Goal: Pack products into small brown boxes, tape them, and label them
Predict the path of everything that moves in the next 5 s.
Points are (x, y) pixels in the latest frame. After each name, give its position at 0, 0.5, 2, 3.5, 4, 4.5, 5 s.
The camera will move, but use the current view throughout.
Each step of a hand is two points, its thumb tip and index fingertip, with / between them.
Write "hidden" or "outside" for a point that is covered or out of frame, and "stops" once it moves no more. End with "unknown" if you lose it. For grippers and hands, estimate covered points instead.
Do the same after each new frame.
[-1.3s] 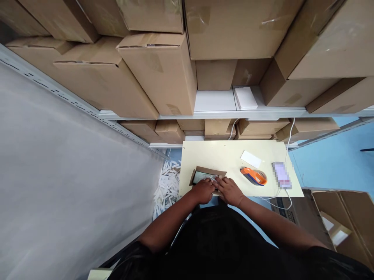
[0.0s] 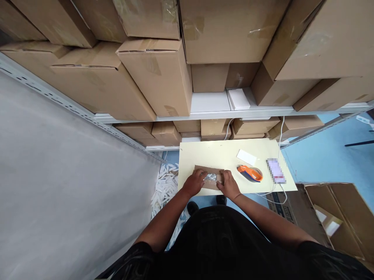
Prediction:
orange and blue tape dispenser: (250, 173) (250, 173) (248, 172) (211, 176) (207, 178) (207, 176) (247, 168)
left hand: (203, 181)/(208, 174) (209, 181)/(209, 179) (203, 185)/(204, 176) (191, 175)/(191, 179) (193, 179)/(193, 180) (208, 186)/(199, 168) (207, 186)/(199, 168)
right hand: (219, 182)/(219, 171) (218, 181)/(218, 170) (249, 178)/(250, 176) (212, 176)/(220, 175) (207, 178)/(214, 174) (205, 178)/(214, 174) (243, 169)/(252, 169)

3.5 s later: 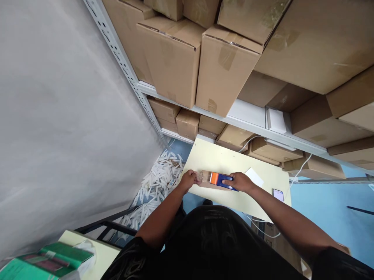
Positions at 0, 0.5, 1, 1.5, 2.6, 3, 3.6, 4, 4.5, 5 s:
small brown cardboard box: (209, 180) (209, 180) (211, 181) (218, 179) (218, 179) (221, 181) (218, 173) (220, 173) (227, 171) (231, 171)
orange and blue tape dispenser: (222, 180) (216, 180) (217, 180) (257, 188) (244, 189) (243, 189) (245, 188) (251, 191) (250, 192) (252, 200)
left hand: (199, 171)/(197, 175) (198, 176)/(197, 177) (211, 189)/(209, 168) (210, 188)/(208, 168) (206, 184)/(207, 167) (210, 193)/(213, 175) (209, 167)/(209, 162) (210, 166)/(212, 163) (227, 172)/(225, 171) (248, 187)/(242, 190)
right hand: (221, 181)/(228, 183) (215, 181)/(221, 180) (213, 180)/(222, 180) (252, 186)/(260, 190) (242, 193)/(244, 193) (242, 194)/(244, 191) (243, 193)/(245, 193) (250, 196)/(250, 200) (250, 197)/(250, 199) (250, 207)/(251, 207)

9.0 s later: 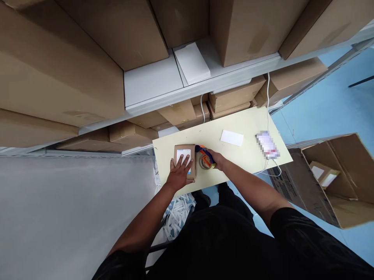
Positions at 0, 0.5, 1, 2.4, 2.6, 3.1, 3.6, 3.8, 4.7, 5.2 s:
small brown cardboard box: (185, 163) (184, 157) (185, 156) (187, 162) (188, 165) (186, 167) (186, 167) (187, 165) (195, 168) (194, 166)
orange and blue tape dispenser: hidden (208, 189) (204, 195) (238, 163) (236, 161) (145, 84) (145, 80) stops
left hand: (193, 182)/(193, 161) (197, 168)/(190, 151) (198, 170)/(191, 151) (200, 176)/(191, 160) (192, 173)/(188, 164) (168, 183)/(169, 176) (164, 179)/(163, 171) (167, 168)/(162, 159) (183, 185)/(183, 177) (177, 180)/(177, 174)

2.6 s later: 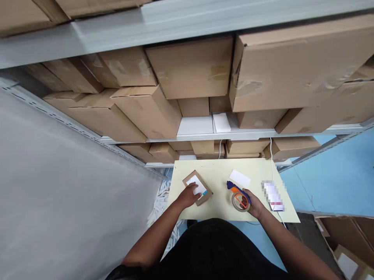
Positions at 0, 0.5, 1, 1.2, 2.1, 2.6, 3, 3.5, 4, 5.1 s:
orange and blue tape dispenser: (240, 197) (195, 126) (194, 123) stops
left hand: (200, 194)/(198, 186) (178, 196)/(181, 191) (176, 191)/(178, 185) (181, 184)/(179, 175) (189, 203)/(190, 196) (186, 196)/(187, 192) (201, 189)/(204, 189) (237, 182)/(238, 183) (239, 180)/(239, 179) (236, 179)/(237, 182)
right hand: (241, 189)/(242, 194) (194, 134)/(200, 131) (198, 147)/(201, 143) (203, 195)/(206, 200) (216, 193)/(215, 197) (216, 190)/(217, 197) (223, 199)/(223, 206) (249, 204)/(248, 209) (254, 205)/(253, 209) (247, 196)/(246, 199)

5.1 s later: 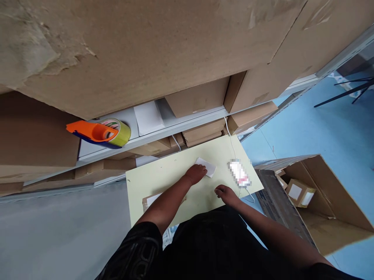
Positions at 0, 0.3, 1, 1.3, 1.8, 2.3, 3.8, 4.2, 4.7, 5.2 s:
white adhesive label: (205, 166) (208, 168) (209, 168) (208, 166) (206, 166) (209, 172) (162, 220) (106, 266) outside outside
left hand: (202, 173)/(204, 175) (203, 167)/(197, 165) (198, 165)/(199, 166) (198, 168)/(200, 169) (206, 179)/(205, 181) (209, 173)/(214, 170) (140, 229)/(141, 230) outside outside outside
right hand: (216, 189)/(215, 191) (213, 182)/(212, 174) (212, 184)/(212, 176) (213, 184)/(212, 177) (217, 178)/(216, 182) (218, 179)/(220, 184) (179, 230)/(182, 218) outside/(112, 267) outside outside

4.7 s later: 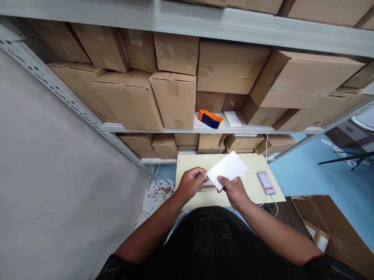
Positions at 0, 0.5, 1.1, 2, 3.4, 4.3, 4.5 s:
white adhesive label: (227, 170) (230, 170) (226, 170) (227, 168) (220, 177) (196, 180) (198, 180)
white label backing paper: hidden hidden hidden hidden hidden (197, 184) (180, 188)
left hand: (207, 174)/(208, 178) (213, 174)/(213, 178) (210, 175)/(210, 179) (217, 181)/(216, 186) (204, 184)/(204, 187) (186, 189)/(187, 192) (166, 193)/(167, 195)
right hand: (219, 176)/(218, 177) (223, 176)/(221, 176) (218, 178)/(217, 177) (221, 176)/(218, 172) (213, 183)/(211, 182) (206, 175)/(205, 180) (208, 171)/(207, 175)

